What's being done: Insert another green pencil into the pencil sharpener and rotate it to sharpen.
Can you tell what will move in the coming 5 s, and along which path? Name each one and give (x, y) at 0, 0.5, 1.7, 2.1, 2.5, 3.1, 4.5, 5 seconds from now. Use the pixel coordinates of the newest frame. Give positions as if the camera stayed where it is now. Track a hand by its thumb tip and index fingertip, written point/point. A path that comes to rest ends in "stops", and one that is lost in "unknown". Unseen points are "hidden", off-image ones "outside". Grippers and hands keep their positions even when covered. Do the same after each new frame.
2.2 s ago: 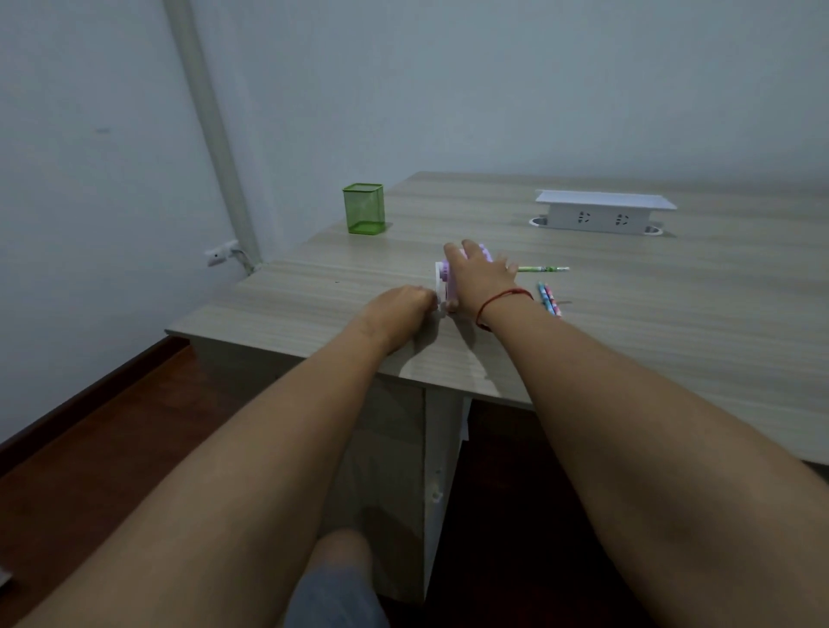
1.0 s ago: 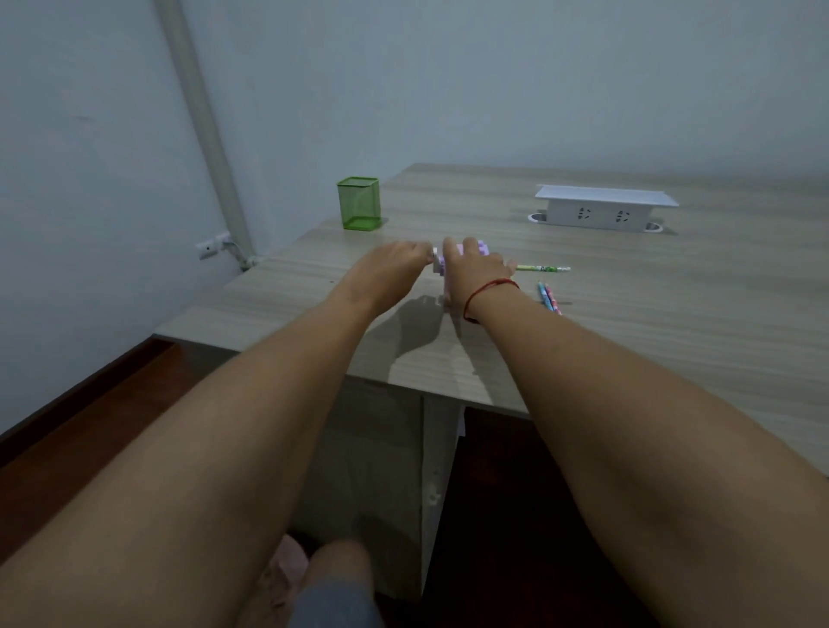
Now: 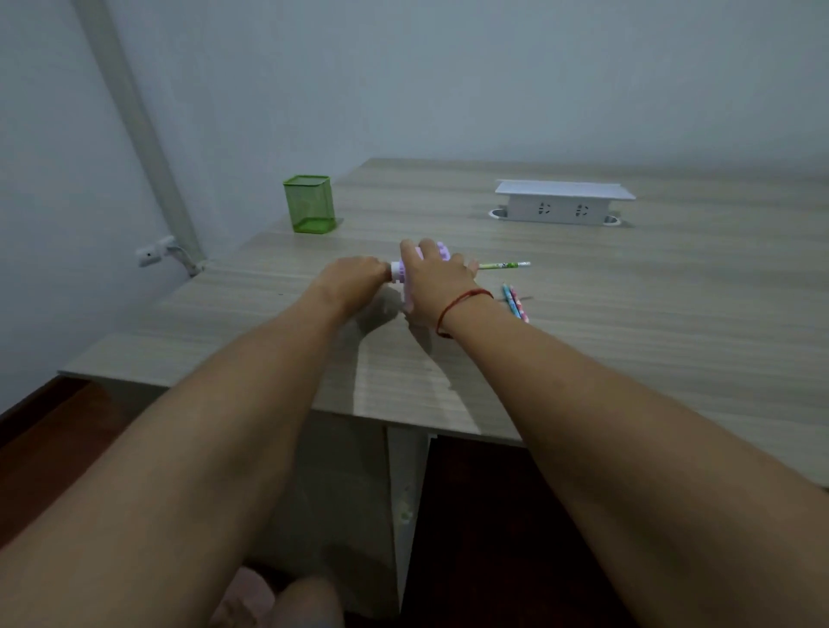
purple crank pencil sharpener: (421, 274) (419, 271) (419, 271) (418, 270) (417, 266) (419, 269) (405, 266) (404, 266)
green patterned pencil: (496, 265) (496, 266) (495, 265) (494, 264) (492, 261) (492, 260) (479, 256) (481, 256)
left hand: (384, 279)/(385, 272) (372, 244)/(379, 239) (372, 266)/(376, 263) (376, 236)/(380, 236) (378, 291)/(385, 282) (386, 273)/(386, 268) (370, 287)/(372, 290) (358, 246)/(364, 250)
right hand: (408, 309)/(408, 253) (409, 306)/(407, 252) (407, 302)/(407, 254) (411, 305)/(408, 249) (410, 291)/(406, 250) (412, 298)/(407, 252) (388, 297)/(401, 249) (403, 285)/(405, 241)

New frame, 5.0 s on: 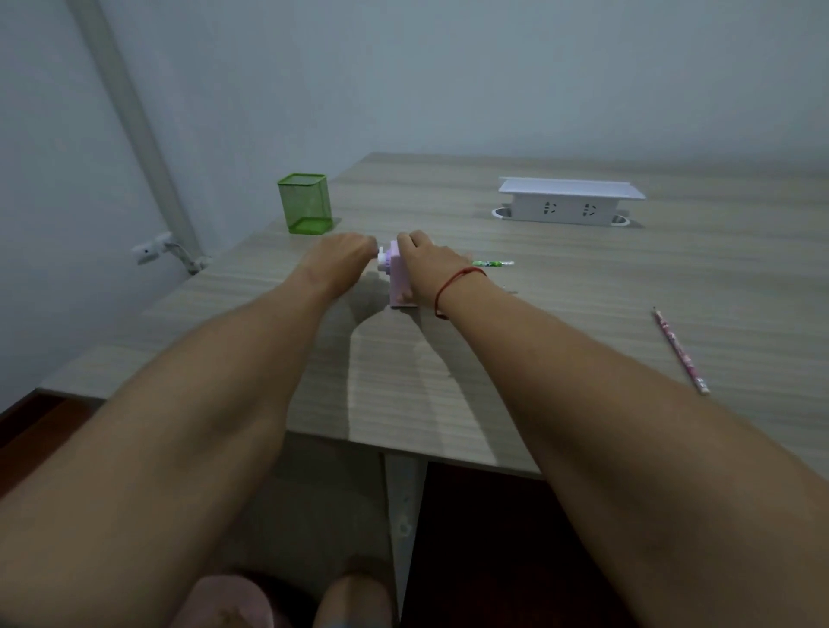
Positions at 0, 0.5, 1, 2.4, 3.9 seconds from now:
left hand: (354, 251)/(361, 255) (362, 295)/(368, 289) (367, 267)/(372, 266) (368, 284)/(371, 272) (371, 251)/(371, 276)
right hand: (402, 293)/(405, 247) (396, 296)/(401, 247) (395, 303)/(401, 249) (381, 303)/(395, 249) (389, 316)/(402, 258)

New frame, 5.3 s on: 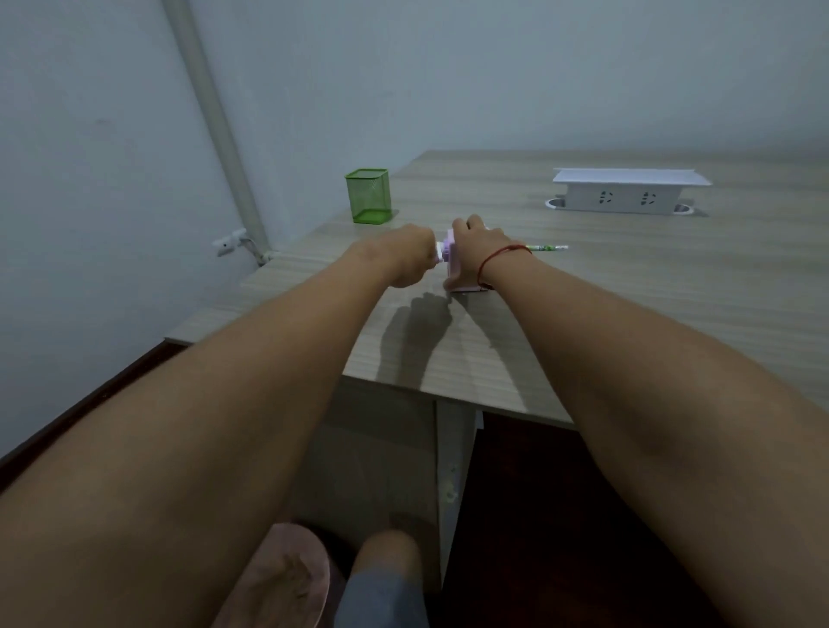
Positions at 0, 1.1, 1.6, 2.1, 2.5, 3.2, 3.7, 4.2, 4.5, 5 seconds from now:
purple crank pencil sharpener: (456, 258) (455, 253) (457, 253) (468, 254) (473, 254) (467, 252) (474, 253) (476, 254) (479, 255) (483, 257)
green patterned pencil: (538, 247) (536, 242) (537, 244) (514, 243) (496, 242) (540, 245) (572, 271) (574, 302) stops
left hand: (426, 255)/(423, 266) (421, 250)/(416, 256) (430, 270)/(427, 269) (429, 245)/(425, 256) (454, 224)/(462, 233) (443, 222)/(455, 235) (452, 222)/(462, 224) stops
right hand: (444, 287)/(459, 233) (446, 282)/(460, 233) (448, 275)/(461, 230) (508, 235)/(499, 228) (507, 233)/(502, 233) (567, 229)/(557, 226) (591, 274)/(589, 266) (598, 277)/(604, 272) (708, 290)/(714, 282) outside

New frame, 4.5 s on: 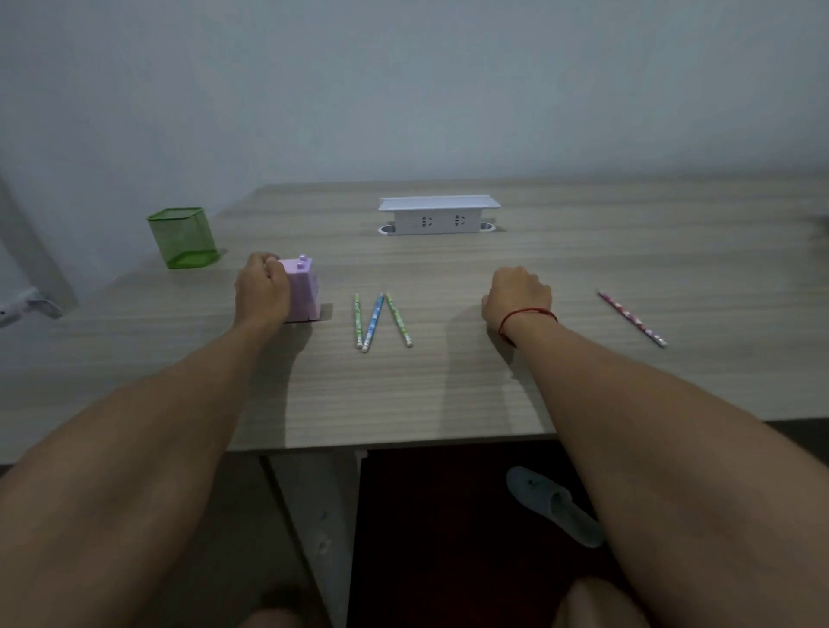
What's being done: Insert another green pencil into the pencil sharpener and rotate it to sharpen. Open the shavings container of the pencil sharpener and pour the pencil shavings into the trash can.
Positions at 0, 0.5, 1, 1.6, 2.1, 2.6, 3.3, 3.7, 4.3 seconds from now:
purple crank pencil sharpener: (299, 289) (304, 290) (301, 290) (302, 291) (301, 291) (295, 289) (284, 303) stops
pink shavings drawer: (307, 309) (310, 310) (310, 311) (313, 311) (312, 312) (308, 311) (345, 259) (129, 282) outside
pink patterned pencil: (632, 319) (575, 299) hidden hidden (399, 338) (376, 311) (376, 311) hidden hidden
left hand: (266, 260)/(274, 260) (268, 260)/(280, 261) (267, 262)/(280, 262) (269, 258)/(282, 265) (270, 259)/(283, 265) (277, 261)/(284, 262) (264, 238)/(263, 230) (72, 278)/(103, 306) outside
right hand: (497, 294)/(501, 285) (586, 306)/(593, 302) (445, 299)/(445, 292) (402, 299)/(406, 295) (394, 300)/(398, 297) (297, 319)/(314, 299) (337, 277)/(360, 251) (102, 315)/(146, 285) outside

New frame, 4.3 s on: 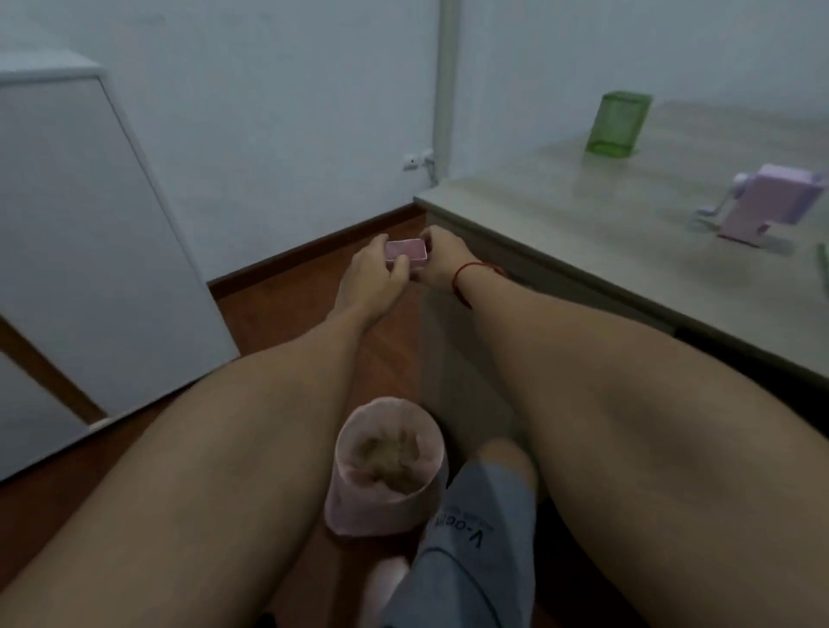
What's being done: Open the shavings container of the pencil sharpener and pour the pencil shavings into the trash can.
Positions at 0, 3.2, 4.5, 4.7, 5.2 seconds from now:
pink shavings drawer: (405, 251) (391, 417) (387, 419) (380, 397) (411, 238)
left hand: (401, 255)/(390, 240) (383, 398)/(387, 411) (364, 409)/(371, 415) (358, 386)/(372, 392) (367, 208)/(387, 234)
right hand: (401, 272)/(416, 244) (392, 404)/(392, 415) (387, 425)/(386, 406) (388, 417)/(391, 393) (410, 256)/(432, 224)

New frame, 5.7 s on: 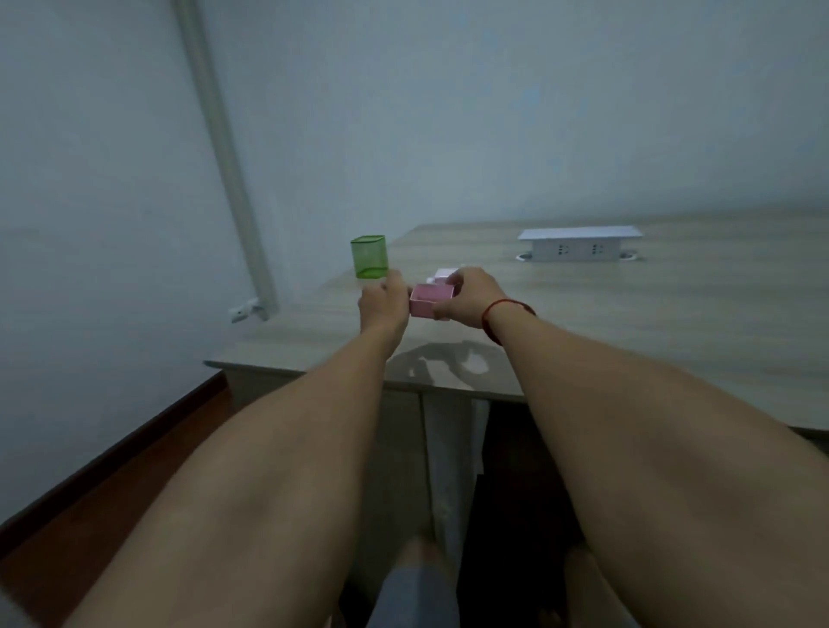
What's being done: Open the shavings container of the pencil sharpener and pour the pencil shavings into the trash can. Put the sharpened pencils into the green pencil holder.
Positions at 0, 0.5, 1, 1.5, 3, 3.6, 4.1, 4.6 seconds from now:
purple crank pencil sharpener: (443, 277) (443, 277) (409, 290) (377, 296) (380, 305) stops
pink shavings drawer: (431, 300) (484, 300) (441, 303) (402, 312) (390, 323) stops
blue patterned pencil: (505, 323) (505, 323) (505, 323) (505, 323) (505, 323) (508, 306) (510, 293) (533, 296)
left hand: (394, 272)/(417, 295) (472, 263)/(445, 254) (420, 276)/(406, 272) (386, 280)/(373, 274) (476, 293)/(465, 299) (476, 310)/(465, 302) (496, 296)/(479, 311) (498, 311)/(484, 303)
right hand: (432, 314)/(444, 289) (484, 306)/(497, 286) (439, 312)/(450, 297) (394, 317)/(411, 314) (504, 310)/(516, 307) (501, 304)/(513, 300) (509, 298)/(517, 295) (540, 298)/(544, 296)

